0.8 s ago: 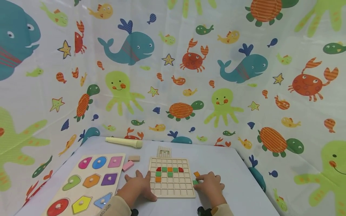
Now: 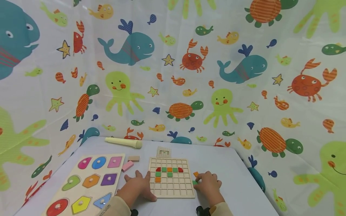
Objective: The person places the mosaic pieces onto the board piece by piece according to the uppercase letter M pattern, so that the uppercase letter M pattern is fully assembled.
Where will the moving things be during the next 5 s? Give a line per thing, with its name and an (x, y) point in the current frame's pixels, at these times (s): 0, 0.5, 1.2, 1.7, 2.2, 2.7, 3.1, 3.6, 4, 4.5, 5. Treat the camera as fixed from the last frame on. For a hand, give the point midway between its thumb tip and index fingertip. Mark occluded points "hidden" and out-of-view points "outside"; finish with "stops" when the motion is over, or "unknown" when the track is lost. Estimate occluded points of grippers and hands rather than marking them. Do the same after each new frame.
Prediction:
green square mosaic tile: (195, 183) (195, 180) (183, 175) (181, 173) hidden hidden hidden (180, 175) stops
right hand: (192, 187) (192, 185) (181, 179) (178, 177) (177, 177) (177, 176) (177, 176) (179, 177) (184, 174) (195, 173) (194, 178)

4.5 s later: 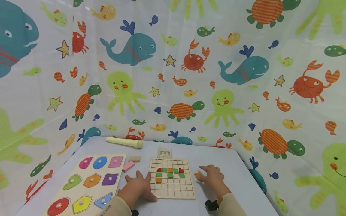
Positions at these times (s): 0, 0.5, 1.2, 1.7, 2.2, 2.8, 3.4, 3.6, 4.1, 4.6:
orange square mosaic tile: (197, 175) (197, 175) (192, 172) (185, 175) (183, 179) stops
right hand: (196, 174) (194, 178) (189, 175) (182, 177) (180, 181) (179, 183) stops

